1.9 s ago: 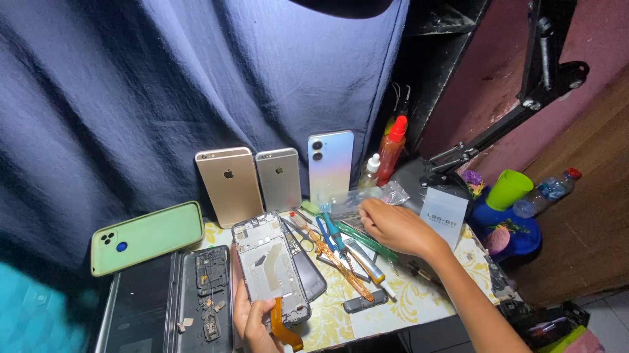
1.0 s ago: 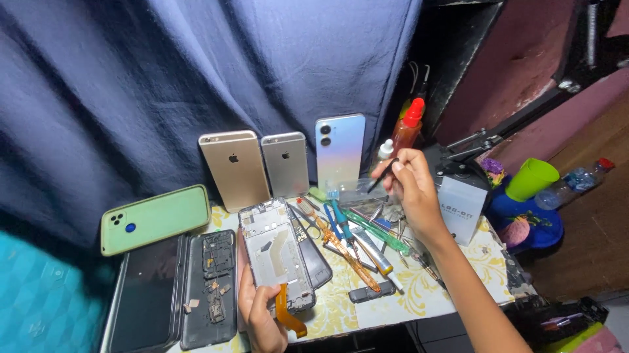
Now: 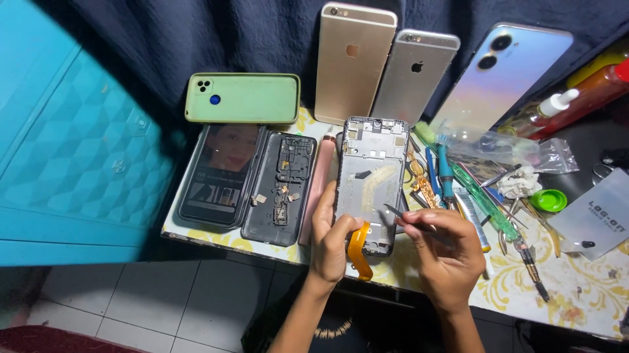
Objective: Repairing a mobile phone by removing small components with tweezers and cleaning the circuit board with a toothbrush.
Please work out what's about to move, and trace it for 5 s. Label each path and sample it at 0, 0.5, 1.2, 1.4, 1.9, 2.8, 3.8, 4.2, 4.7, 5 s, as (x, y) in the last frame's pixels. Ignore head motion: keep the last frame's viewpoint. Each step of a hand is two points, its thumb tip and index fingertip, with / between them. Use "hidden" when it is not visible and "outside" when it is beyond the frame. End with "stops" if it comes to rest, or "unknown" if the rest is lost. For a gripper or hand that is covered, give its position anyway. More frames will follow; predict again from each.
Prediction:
phone chassis with orange flex cable: (371, 184) (396, 198) (411, 208) (412, 208) (409, 209) (414, 211) (412, 212) (409, 209) (410, 209) (416, 214)
thin black pry tool: (413, 221) (423, 212) (452, 220) (446, 217) (437, 215) (440, 216) (438, 215) (455, 220) (442, 223) (453, 227)
left hand: (356, 218)/(357, 181) (376, 225)/(382, 201) (387, 233)/(391, 210) (386, 233)/(393, 210) (386, 235)/(392, 213) (391, 235)/(396, 214) (391, 236)/(398, 215) (389, 231)/(393, 211) (388, 232)/(390, 216) (389, 237)/(389, 226)
right hand: (408, 230)/(427, 220) (421, 223)/(436, 227) (448, 217)/(475, 221) (444, 215)/(470, 223) (444, 213)/(465, 223) (448, 217)/(469, 228) (441, 214)/(458, 226) (462, 226)/(470, 232) (446, 229)/(455, 234) (472, 232)/(471, 234)

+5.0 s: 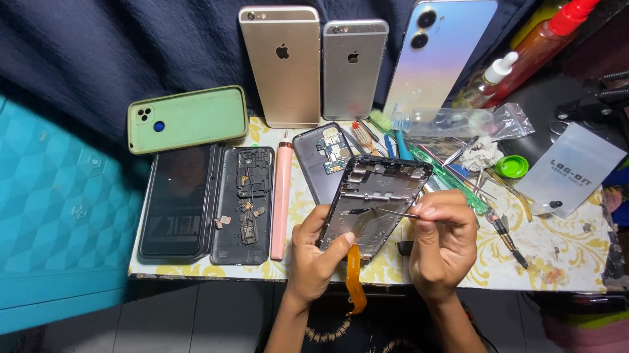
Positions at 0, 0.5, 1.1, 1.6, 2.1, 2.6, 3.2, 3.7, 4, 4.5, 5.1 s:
phone chassis with orange flex cable: (375, 206) (376, 206) (372, 203) (366, 203) (360, 194) (367, 162) (376, 169) (360, 176) (331, 186) (339, 196) (352, 199)
thin black pry tool: (408, 215) (401, 208) (390, 204) (405, 210) (431, 213) hidden hidden hidden hidden (381, 173) (389, 184)
left hand: (352, 234)/(351, 224) (361, 229)/(357, 222) (355, 227)/(353, 213) (353, 221)/(352, 207) (351, 214)/(330, 189) (359, 240)/(352, 229) (349, 259)/(343, 244) (381, 290)/(375, 265) (340, 250)/(337, 216) (330, 215)/(326, 198) (342, 206)/(338, 200)
right hand: (427, 217)/(426, 219) (423, 204)/(432, 205) (406, 202)/(415, 201) (431, 207)/(440, 204) (478, 228)/(482, 218) (250, 234)/(210, 182) (240, 200)/(206, 170) (235, 206)/(195, 171) (214, 205)/(205, 153) (404, 165)/(417, 164) (392, 179)/(413, 187)

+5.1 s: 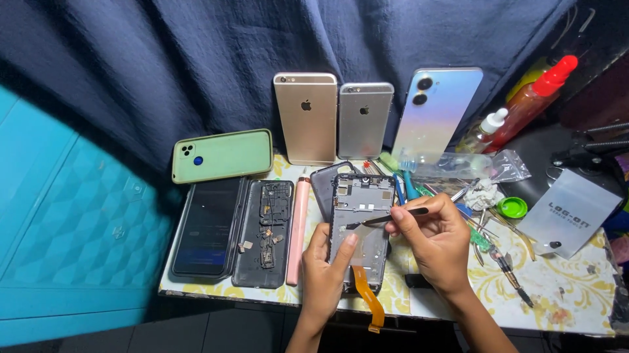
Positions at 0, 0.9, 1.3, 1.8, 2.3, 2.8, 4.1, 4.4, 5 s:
phone chassis with orange flex cable: (362, 230) (361, 232) (340, 226) (340, 226) (344, 226) (347, 226) (362, 226) stops
thin black pry tool: (395, 218) (391, 218) (380, 239) (418, 224) (453, 208) (439, 217) (369, 224) stops
left hand: (353, 236)/(349, 231) (353, 236)/(351, 229) (334, 231)/(325, 207) (334, 231)/(327, 212) (336, 232)/(326, 210) (339, 236)/(323, 217) (352, 239)/(348, 239) (353, 240)/(350, 240) (356, 240)/(350, 245)
right hand: (398, 214)/(416, 221) (400, 212)/(408, 216) (379, 256)/(389, 252) (453, 255)/(453, 244) (434, 203)/(451, 181) (417, 201)/(428, 200) (379, 227)/(372, 220) (384, 222)/(377, 220) (378, 223)/(375, 223)

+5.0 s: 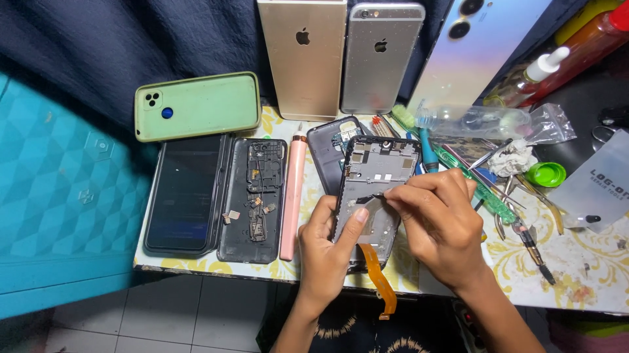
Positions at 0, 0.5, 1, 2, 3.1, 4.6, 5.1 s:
thin black pry tool: (387, 198) (388, 201) (396, 197) (392, 200) (388, 206) (400, 225) (410, 201)
right hand: (392, 195)/(389, 194) (392, 195)/(389, 199) (403, 198)/(404, 194) (405, 195)/(403, 194) (399, 201)/(394, 197) (391, 203)/(385, 200) (413, 208)/(398, 173)

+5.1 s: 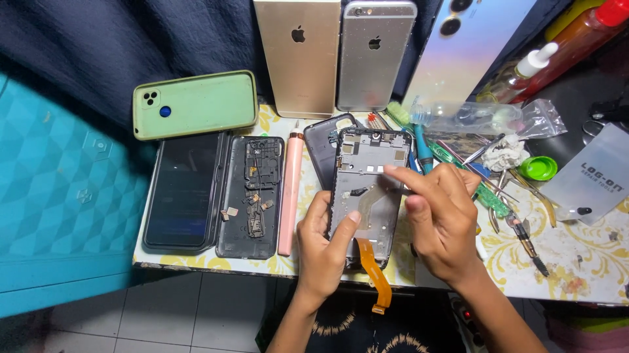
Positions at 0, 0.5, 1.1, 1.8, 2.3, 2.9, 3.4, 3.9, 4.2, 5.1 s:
phone chassis with orange flex cable: (369, 196) (365, 196) (359, 194) (360, 192) (360, 193) (360, 193) (343, 194) (340, 193) (332, 191) (347, 191)
thin black pry tool: (405, 194) (382, 194) (378, 196) (373, 200) (374, 198) (391, 190) (410, 175) (475, 231) (472, 208) (464, 142)
pink tweezers: (481, 150) (481, 150) (481, 150) (481, 150) (481, 150) (481, 150) (481, 150) (481, 150) (481, 150) (561, 136)
left hand: (354, 212)/(351, 206) (350, 206)/(348, 209) (348, 203)/(347, 202) (348, 203)/(348, 202) (347, 202)/(347, 201) (347, 202)/(347, 201) (333, 198)/(333, 184) (328, 196)/(327, 178) (322, 195)/(322, 188) (334, 197)/(333, 186)
right hand: (407, 200)/(393, 167) (391, 190)/(389, 191) (387, 199)/(387, 200) (382, 199)/(381, 201) (382, 198)/(382, 200) (402, 194)/(404, 193) (400, 172)/(397, 162) (465, 226)/(458, 208) (482, 207)/(469, 194) (584, 169)/(572, 137)

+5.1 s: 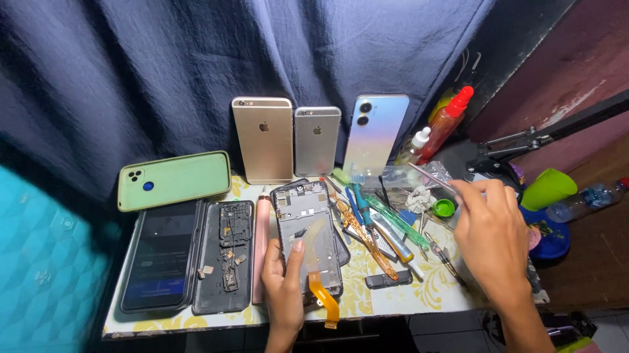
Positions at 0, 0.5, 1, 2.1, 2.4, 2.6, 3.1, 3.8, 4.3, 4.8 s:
phone chassis with orange flex cable: (309, 238) (318, 239) (321, 239) stops
pink tweezers: (444, 184) (388, 236) (373, 248) (374, 247) (372, 248) (373, 248) (378, 244) (376, 249) stops
left hand: (299, 244)/(297, 236) (311, 243)/(310, 254) (313, 244)/(313, 249) (315, 247)/(314, 250) (315, 248)/(313, 253) (316, 248)/(312, 258) stops
right hand: (463, 204)/(451, 184) (360, 236)/(367, 229) (346, 243)/(359, 243) (347, 243)/(362, 243) (347, 242)/(361, 244) (349, 242)/(362, 244) (350, 240)/(366, 241) (350, 243)/(364, 245) stops

